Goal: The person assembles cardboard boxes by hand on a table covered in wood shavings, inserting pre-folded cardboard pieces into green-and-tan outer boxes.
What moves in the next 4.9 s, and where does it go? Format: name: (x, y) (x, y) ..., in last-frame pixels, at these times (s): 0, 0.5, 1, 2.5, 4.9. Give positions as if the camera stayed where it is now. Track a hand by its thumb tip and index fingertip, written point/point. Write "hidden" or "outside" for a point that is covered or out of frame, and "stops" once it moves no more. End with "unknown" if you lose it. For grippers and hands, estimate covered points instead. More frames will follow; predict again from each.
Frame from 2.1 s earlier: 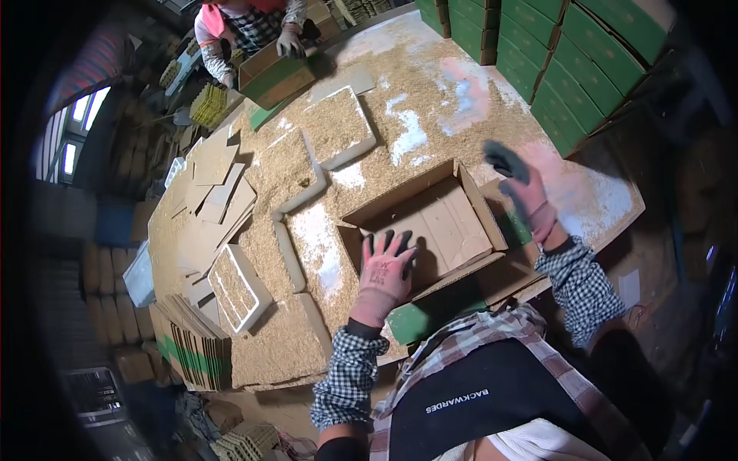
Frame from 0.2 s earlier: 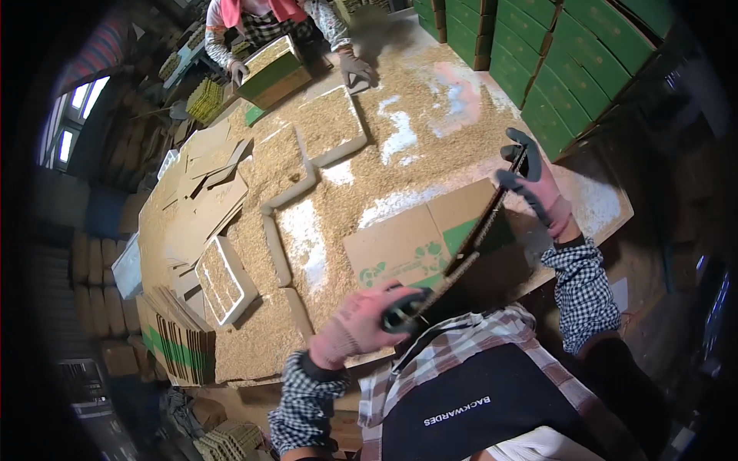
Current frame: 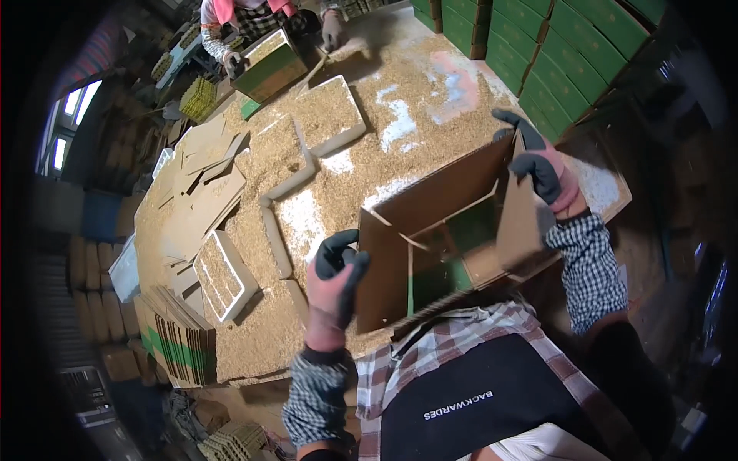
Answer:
green-and-tan cardboard box: (444, 242) (427, 242) (379, 205) (396, 225) hidden
white foam tray of shavings: (224, 277) (224, 277) (224, 277) (409, 218) hidden
left hand: (374, 261)/(365, 236) (388, 255)/(359, 228) (414, 241)/(419, 217) (371, 240)/(350, 233) unknown
right hand: (508, 165)/(493, 122) (460, 223)/(459, 174) (502, 208)/(496, 184) (470, 210)/(465, 160) unknown

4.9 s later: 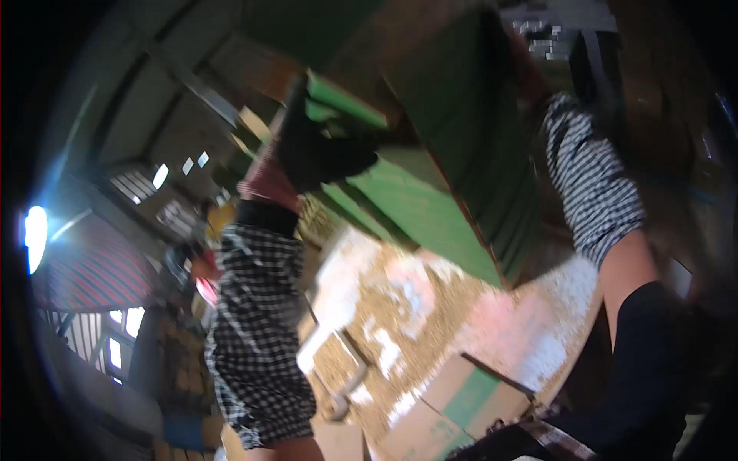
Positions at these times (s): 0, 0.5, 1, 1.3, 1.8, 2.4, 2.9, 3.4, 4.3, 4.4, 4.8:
green-and-tan cardboard box: (404, 81) (386, 67) (369, 54) (357, 45) hidden hidden hidden hidden hidden hidden hidden
green-and-tan cardboard box: (455, 413) (453, 408) (401, 437) (414, 421) (419, 405) (445, 414) (437, 419) (455, 429) stops
white foam tray of shavings: outside outside outside outside outside outside outside (394, 436) (406, 443) stops
cardboard insert sheet: hidden hidden hidden hidden hidden (308, 441) (308, 441) (308, 441) (308, 440) (311, 450) (344, 400)
left hand: (299, 95)/(330, 105) (455, 442)/(429, 430) outside/(373, 451) (399, 460)/(397, 452) (395, 447)/(379, 437) outside outside outside/(353, 458) outside outside outside
right hand: (488, 16)/(479, 12) (503, 365)/(507, 342) (432, 383)/(420, 344) (399, 395)/(384, 374) (444, 442)/(421, 401) (468, 394)/(446, 378) (442, 404)/(415, 394) (429, 415)/(406, 383) (342, 431)/(328, 432) (336, 431)/(326, 432) (335, 388)/(329, 387)

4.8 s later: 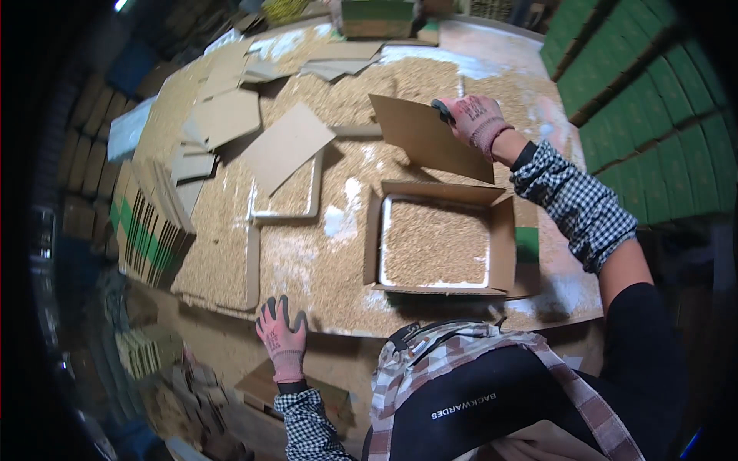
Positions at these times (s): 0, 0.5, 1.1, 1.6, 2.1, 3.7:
green-and-tan cardboard box: (438, 240) (427, 239) (516, 258) (621, 273) stops
green-and-tan cardboard box: (525, 244) (525, 244) (525, 244) (525, 244) (443, 250) (374, 261)
cardboard insert sheet: (429, 138) (424, 234) (489, 268) hidden hidden hidden
left hand: (300, 317)/(282, 297) (394, 264)/(406, 247) (455, 248)/(443, 230) (541, 259)/(541, 242) (388, 254)/(380, 208) (406, 297)/(418, 284)
right hand: (453, 119)/(444, 111) (445, 287)/(438, 269) (554, 269)/(553, 249) (537, 290)/(549, 279) (526, 266)/(519, 254) (465, 262)/(469, 230)

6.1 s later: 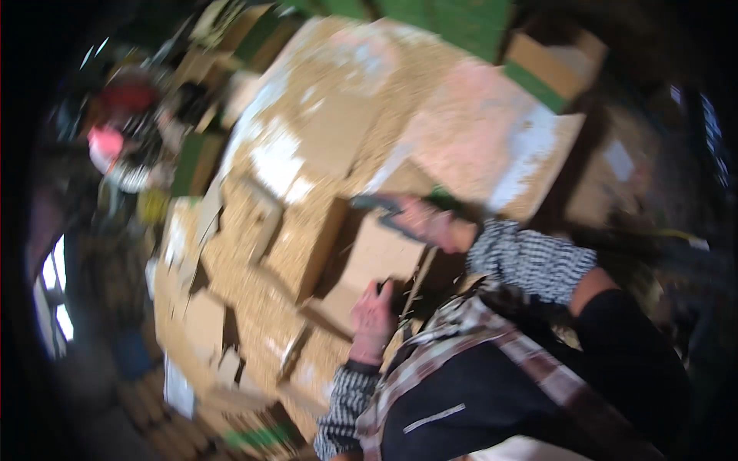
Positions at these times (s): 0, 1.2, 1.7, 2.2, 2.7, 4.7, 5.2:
green-and-tan cardboard box: (371, 265) (527, 63) (507, 76) (525, 70) (516, 63) stops
green-and-tan cardboard box: (413, 184) (413, 184) (413, 184) (413, 184) (413, 184) (375, 265) (369, 261)
cardboard insert sheet: (375, 263) (504, 76) (509, 69) (513, 63) (517, 58) hidden hidden
left hand: (395, 304)/(389, 281) (490, 116)/(472, 105) (449, 106)/(458, 111) (486, 89)/(475, 93) (407, 201)/(394, 193) (356, 310)/(333, 295) (275, 360)/(270, 353)
right hand: (378, 222)/(357, 202) (586, 47)/(578, 45) (573, 92)/(563, 95) (575, 84)/(564, 81) (524, 165)/(523, 160) (414, 216)/(384, 182) (392, 200)/(371, 196)

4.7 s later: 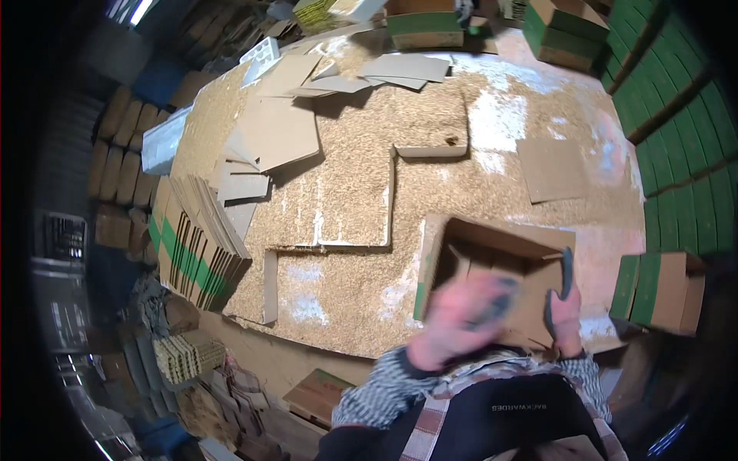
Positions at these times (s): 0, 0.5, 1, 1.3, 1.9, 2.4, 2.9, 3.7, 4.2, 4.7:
green-and-tan cardboard box: (498, 282) (495, 275) (488, 318) (488, 318) (485, 284) (453, 274) (590, 254) (690, 289) stops
green-and-tan cardboard box: hidden (419, 293) (419, 293) (419, 293) (419, 293) (419, 293) (419, 293) (466, 262) (526, 305) (498, 279)
white foam tray of shavings: (355, 205) (349, 208) (483, 255) (492, 266) (503, 287) hidden hidden hidden hidden hidden
cardboard insert sheet: (552, 169) (552, 169) (552, 169) (552, 169) (545, 254) (448, 273) (571, 257) hidden hidden hidden
left hand: (497, 310)/(502, 285) (325, 243)/(322, 230) (430, 247)/(433, 222) (441, 258)/(428, 225) (431, 265)/(430, 243) (413, 249)/(406, 225) (529, 251)/(537, 244) (448, 321)/(460, 300) (440, 347)/(462, 315) (429, 327)/(454, 298)
right hand: (556, 289)/(569, 251) (554, 263)/(548, 244) (538, 278)/(538, 245) (557, 263)/(554, 224) (532, 266)/(528, 250) (515, 290)/(526, 260) (657, 313)/(660, 282) (529, 302)/(551, 284) (588, 274)/(607, 243) (533, 265)/(557, 237)

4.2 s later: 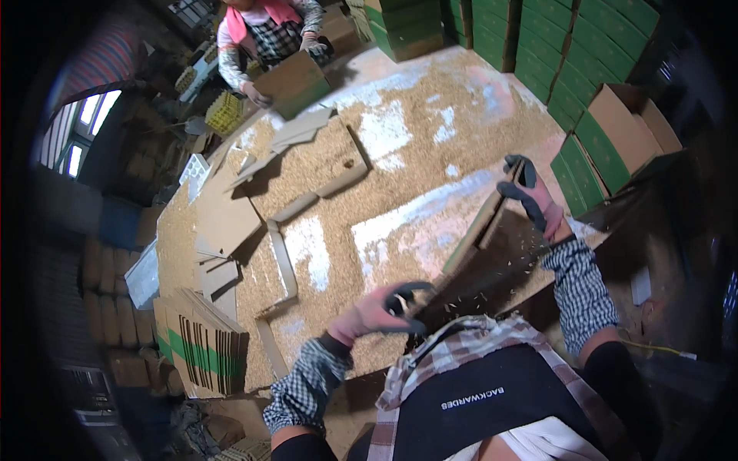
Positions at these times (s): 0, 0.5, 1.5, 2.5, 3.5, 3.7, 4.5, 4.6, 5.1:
green-and-tan cardboard box: (473, 248) (442, 243) (435, 243) (441, 288) (450, 243) (452, 248) (431, 234) (418, 242) (446, 166)
white foam tray of shavings: (265, 272) (265, 272) (264, 272) (395, 233) (434, 243) (434, 243) hidden hidden hidden
cardboard insert sheet: (220, 277) (220, 277) (220, 277) (220, 277) (220, 277) (224, 285) (433, 236) (427, 237) hidden
left hand: (400, 308)/(407, 276) (396, 305)/(403, 271) (295, 275)/(289, 282) (341, 265)/(334, 247) (248, 264)/(230, 258) (250, 283)/(242, 283) (357, 248)/(345, 233) (355, 260)/(352, 255) (419, 192)/(434, 191)
right hand: (500, 187)/(505, 156) (449, 210)/(448, 175) (497, 242)/(483, 216) (459, 226)/(445, 189) (499, 229)/(488, 199) (494, 228)/(486, 202) (482, 206)/(472, 193) (436, 236)/(444, 206) (624, 177)/(617, 156)

